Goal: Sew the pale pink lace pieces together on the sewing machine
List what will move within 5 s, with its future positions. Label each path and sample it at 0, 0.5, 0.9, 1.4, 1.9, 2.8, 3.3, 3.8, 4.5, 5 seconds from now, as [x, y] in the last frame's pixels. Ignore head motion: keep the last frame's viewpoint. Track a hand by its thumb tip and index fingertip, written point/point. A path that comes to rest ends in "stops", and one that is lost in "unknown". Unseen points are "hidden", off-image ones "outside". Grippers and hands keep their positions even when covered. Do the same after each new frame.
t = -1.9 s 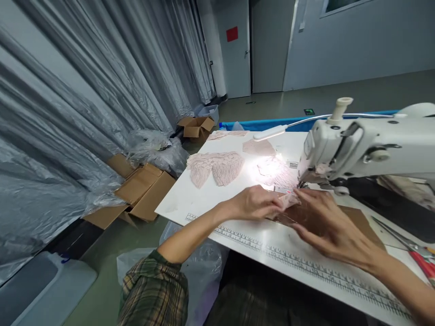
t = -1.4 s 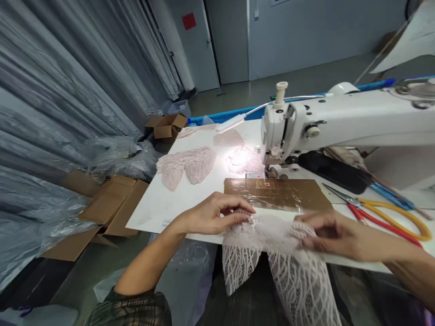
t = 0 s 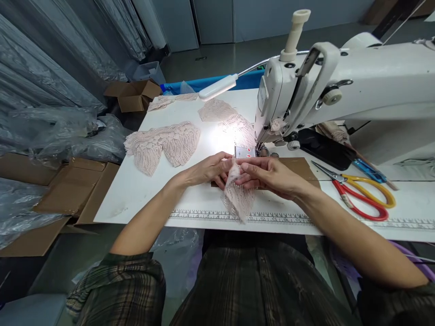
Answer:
pale pink lace piece: [239, 188] [242, 181] [239, 179] [237, 178] [237, 179] [238, 180] [242, 185] [244, 186] [247, 180] [247, 179]
left hand: [238, 165]/[237, 164] [237, 170]/[231, 153] [233, 170]/[227, 154] [233, 170]/[229, 154] [235, 174]/[230, 157] [233, 168]/[228, 154] [248, 170]/[249, 169] [250, 172]/[252, 162] [251, 167]/[257, 158] [251, 167]/[258, 157]
right hand: [239, 167]/[234, 167] [262, 173]/[251, 168] [262, 171]/[251, 165] [263, 172]/[250, 168] [265, 173]/[252, 168] [265, 182]/[251, 179] [265, 181]/[250, 179] [265, 179]/[251, 178] [266, 175]/[254, 171] [266, 176]/[255, 172]

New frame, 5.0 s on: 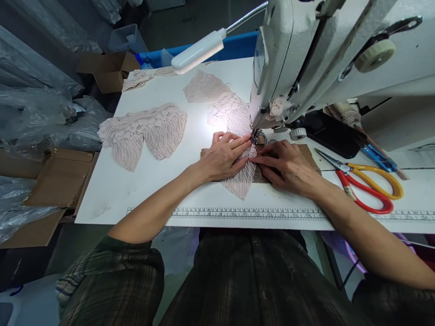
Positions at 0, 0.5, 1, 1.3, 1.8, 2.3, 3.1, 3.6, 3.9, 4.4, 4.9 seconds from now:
pale pink lace piece: [241, 172] [242, 169] [244, 161] [244, 159] [237, 149] [242, 151] [238, 148] stops
left hand: [245, 158]/[254, 146] [247, 163]/[253, 158] [249, 158]/[252, 147] [249, 154]/[253, 143] [241, 133]/[238, 123] [241, 165]/[243, 155] [245, 170]/[241, 172] [245, 168]/[247, 168] [244, 166]/[246, 166] [245, 173]/[247, 173] [246, 175]/[246, 176]
right hand: [262, 168]/[250, 163] [262, 168]/[249, 163] [259, 159]/[251, 151] [261, 161]/[251, 153] [269, 161]/[255, 149] [262, 163]/[249, 156] [271, 162]/[259, 157] [261, 169]/[254, 166] [260, 176]/[245, 172] [265, 172]/[248, 164] [264, 169]/[249, 158]

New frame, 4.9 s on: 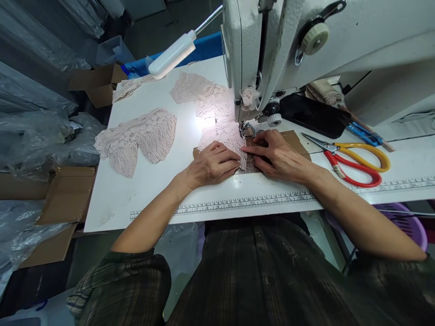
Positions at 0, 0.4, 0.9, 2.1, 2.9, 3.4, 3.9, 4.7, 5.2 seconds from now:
pale pink lace piece: [226, 139] [225, 133] [222, 134] [224, 131] [222, 130] [220, 127] [221, 126] [219, 122] [218, 119]
left hand: [238, 167]/[238, 168] [237, 164]/[238, 169] [239, 160]/[240, 162] [240, 156]/[240, 157] [241, 163]/[241, 161] [241, 166]/[240, 156] [242, 165]/[241, 150] [242, 163]/[241, 145] [241, 162]/[240, 144]
right hand: [255, 159]/[240, 151] [257, 159]/[241, 156] [253, 156]/[241, 149] [257, 152]/[244, 145] [256, 155]/[240, 153] [253, 154]/[240, 147] stops

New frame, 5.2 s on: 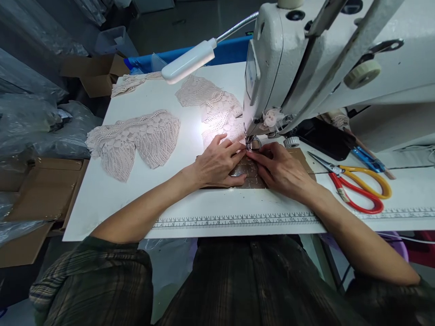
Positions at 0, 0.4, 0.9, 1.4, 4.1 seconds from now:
pale pink lace piece: [226, 129] [225, 129] [225, 129] [225, 128] [211, 150]
pale pink lace piece: [221, 105] [221, 105] [221, 105] [221, 105] [205, 108]
left hand: [246, 176]/[246, 156] [245, 176]/[246, 153] [245, 177]/[248, 151] [245, 173]/[246, 147] [202, 146]/[211, 132]
right hand: [257, 166]/[248, 155] [255, 165]/[247, 155] [270, 140]/[265, 155] [268, 155]/[271, 158] unknown

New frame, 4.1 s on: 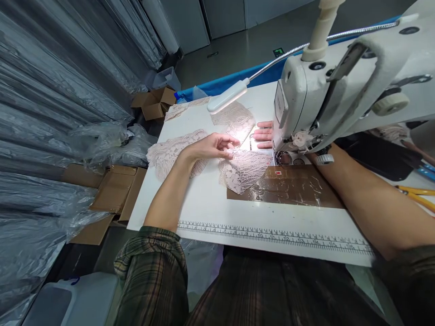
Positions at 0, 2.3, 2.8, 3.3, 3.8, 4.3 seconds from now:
pale pink lace piece: [245, 169] [245, 169] [254, 147] [246, 143] stops
pale pink lace piece: [236, 125] [236, 117] [240, 107] stops
pale pink lace piece: [173, 152] [173, 152] [173, 152] [183, 156] [185, 159] [255, 209]
left hand: [233, 158]/[241, 146] [245, 126]/[243, 133] [248, 153]/[248, 147] [199, 152]/[195, 157] [209, 155]/[206, 165] [246, 178]/[253, 174]

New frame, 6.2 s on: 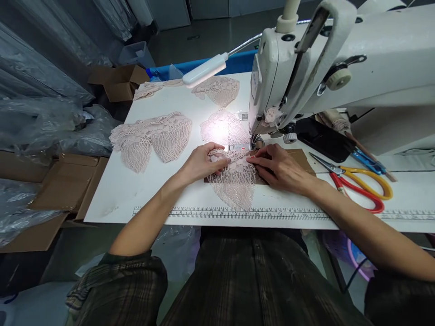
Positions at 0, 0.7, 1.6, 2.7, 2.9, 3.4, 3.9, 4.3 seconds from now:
left hand: [230, 162]/[226, 153] [223, 151]/[220, 151] [220, 154]/[219, 147] stops
right hand: [257, 169]/[245, 163] [248, 196]/[248, 196] [252, 165]/[243, 153] unknown

